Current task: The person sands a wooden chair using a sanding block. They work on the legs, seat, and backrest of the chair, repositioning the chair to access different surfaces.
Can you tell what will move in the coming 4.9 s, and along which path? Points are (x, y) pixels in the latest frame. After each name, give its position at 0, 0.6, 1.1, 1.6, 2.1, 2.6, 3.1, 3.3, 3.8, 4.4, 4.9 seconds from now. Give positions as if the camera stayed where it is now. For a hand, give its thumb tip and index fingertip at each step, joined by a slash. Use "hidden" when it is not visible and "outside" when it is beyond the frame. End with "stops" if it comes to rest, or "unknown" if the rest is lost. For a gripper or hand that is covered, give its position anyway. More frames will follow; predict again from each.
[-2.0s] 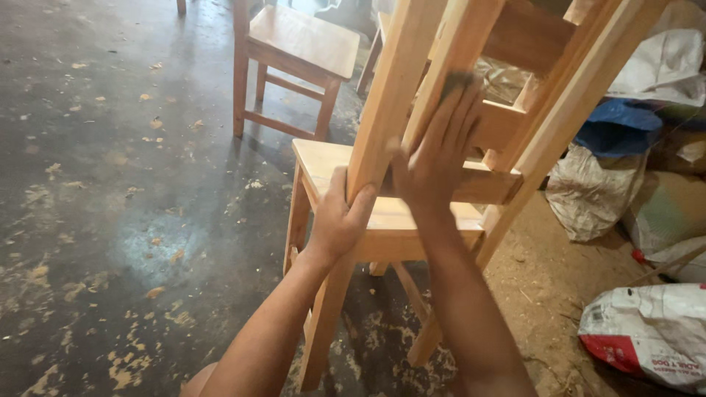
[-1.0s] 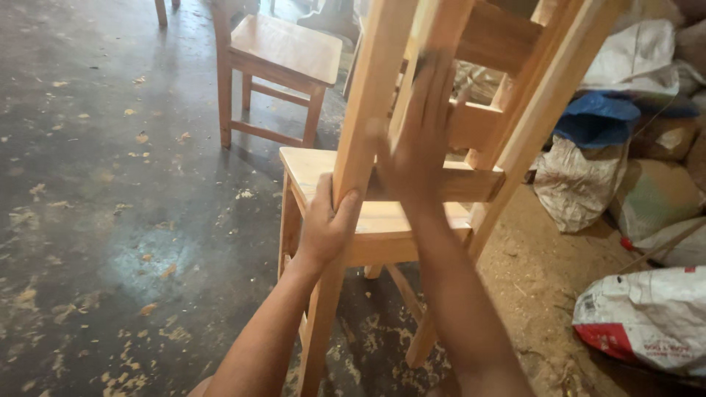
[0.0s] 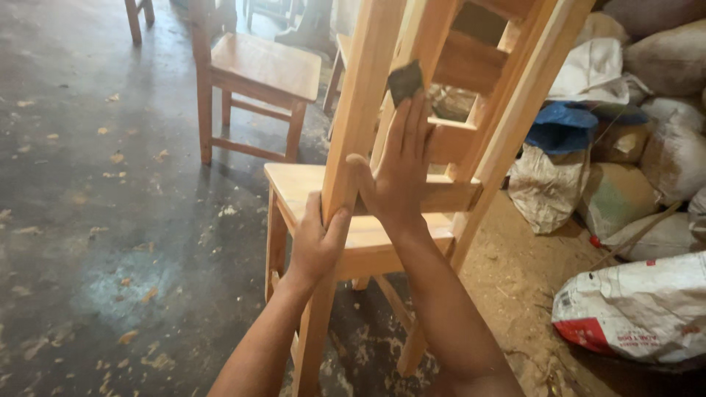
small dark sanding block: (406, 83) (398, 112) (393, 133) (347, 202) (292, 191) (326, 212) (336, 207) (331, 235) (328, 227) (324, 230) (332, 188)
left hand: (344, 209)/(334, 197) (345, 215)/(335, 202) (343, 210)/(324, 173) (344, 221)/(346, 200) (299, 201)/(300, 194) (324, 229)/(316, 194) (351, 233)/(323, 190) (329, 251)/(320, 218) (330, 241)/(321, 218) (347, 257)/(318, 215) (357, 236)/(323, 184)
right hand: (354, 135)/(414, 82) (378, 48)/outside (375, 169)/(399, 144) (375, 204)/(376, 193) (403, 141)/(434, 125) (398, 115)/(421, 132) (405, 118)/(422, 130) (405, 121)/(420, 124) (408, 122)/(422, 119) (409, 124)/(422, 118) (403, 125)/(419, 119)

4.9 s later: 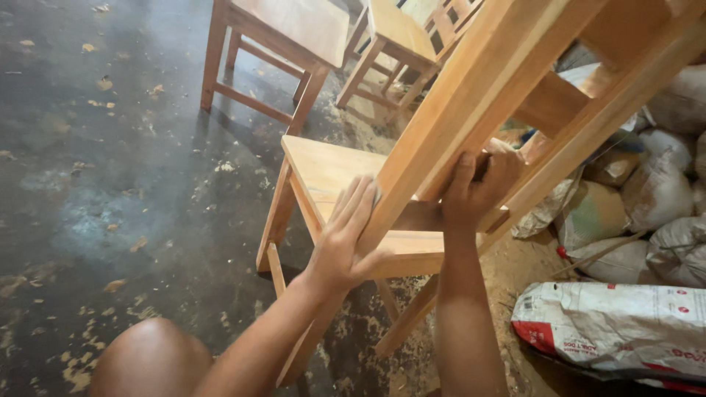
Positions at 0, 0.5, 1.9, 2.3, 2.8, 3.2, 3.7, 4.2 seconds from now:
light wooden chair with slatted back: (424, 216) (423, 215) (417, 211) (419, 210) (419, 209) (420, 208) (412, 205) (403, 199)
small dark sanding block: (374, 195) (384, 173) (384, 164) (419, 111) (415, 123) (476, 26) (371, 176) (316, 249)
left hand: (390, 251)/(365, 189) (395, 241)/(374, 177) (412, 226)/(385, 143) (436, 194)/(406, 103) (438, 185)/(411, 98) (478, 123)/(448, 34) (385, 239)/(358, 169) (341, 302)/(316, 242)
right hand: (467, 150)/(481, 145) (464, 147)/(477, 142) (457, 144)/(474, 139) (455, 143)/(472, 138) (455, 141)/(471, 137) (455, 141)/(470, 136) (452, 134)/(463, 149) (451, 128)/(459, 140)

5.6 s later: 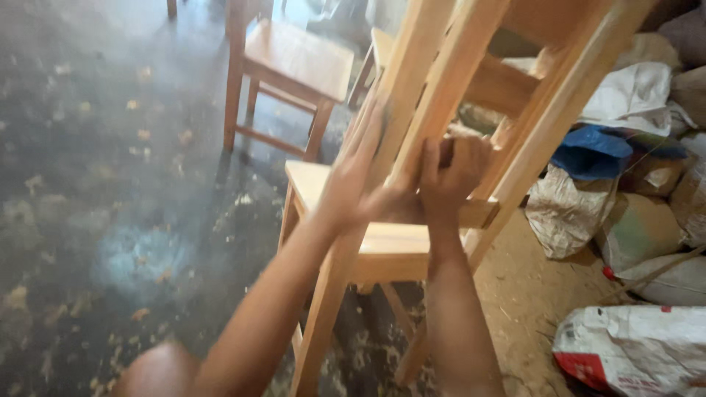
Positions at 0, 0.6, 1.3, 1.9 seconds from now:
light wooden chair with slatted back: (410, 210) (414, 210) (425, 218) (428, 219)
small dark sanding block: (378, 124) (398, 85) (393, 118) (388, 131)
left hand: (405, 182)/(375, 102) (419, 155)/(399, 80) (429, 163)/(409, 115) (421, 172)/(395, 109)
right hand: (429, 138)/(444, 144) (425, 143)/(444, 133) (421, 151)/(442, 141) (419, 151)/(442, 139)

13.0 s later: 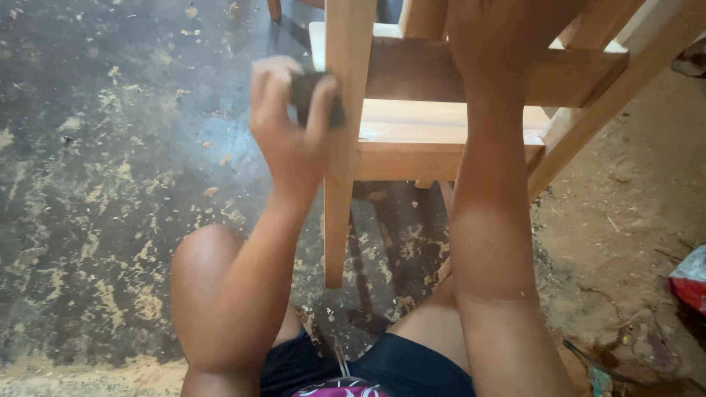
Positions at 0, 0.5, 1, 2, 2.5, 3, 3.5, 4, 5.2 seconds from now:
light wooden chair with slatted back: hidden (446, 80) (427, 59) (413, 102) (467, 141) (442, 134) (389, 133) (391, 138) hidden
small dark sanding block: (317, 99) (382, 108) (378, 94) (550, 180) (612, 211) (575, 245) (567, 234) (544, 225) (493, 270)
left hand: (328, 80)/(304, 81) (397, 117)/(359, 113) (394, 91)/(373, 93) (381, 128)/(351, 58) (407, 122)/(352, 38) (362, 106)/(364, 95) (306, 122)/(304, 118) (314, 162)/(309, 155) unknown

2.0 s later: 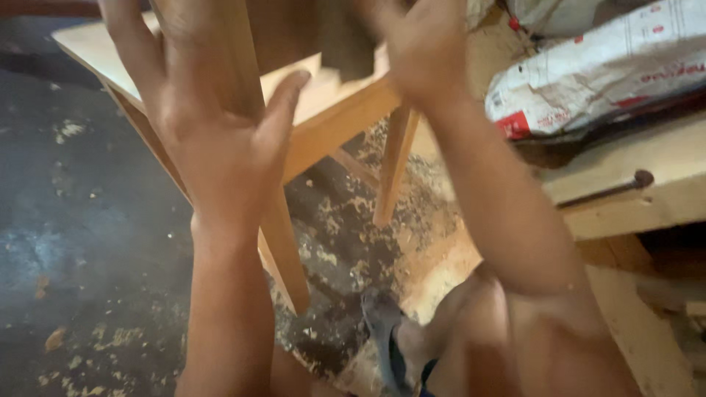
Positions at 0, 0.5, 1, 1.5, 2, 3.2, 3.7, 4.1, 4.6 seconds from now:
light wooden chair with slatted back: (303, 50) (356, 69) (311, 89) (259, 118) (267, 120) hidden hidden hidden (393, 103)
small dark sanding block: (421, 71) (460, 74) (446, 119) (436, 115) (423, 117) (409, 178) (406, 140) (408, 182) (423, 180)
left hand: (283, 97)/(213, 31) (292, 84)/(191, 13) (234, 94)/(222, 85) (185, 145)/(172, 147) (222, 182)/(210, 179) unknown

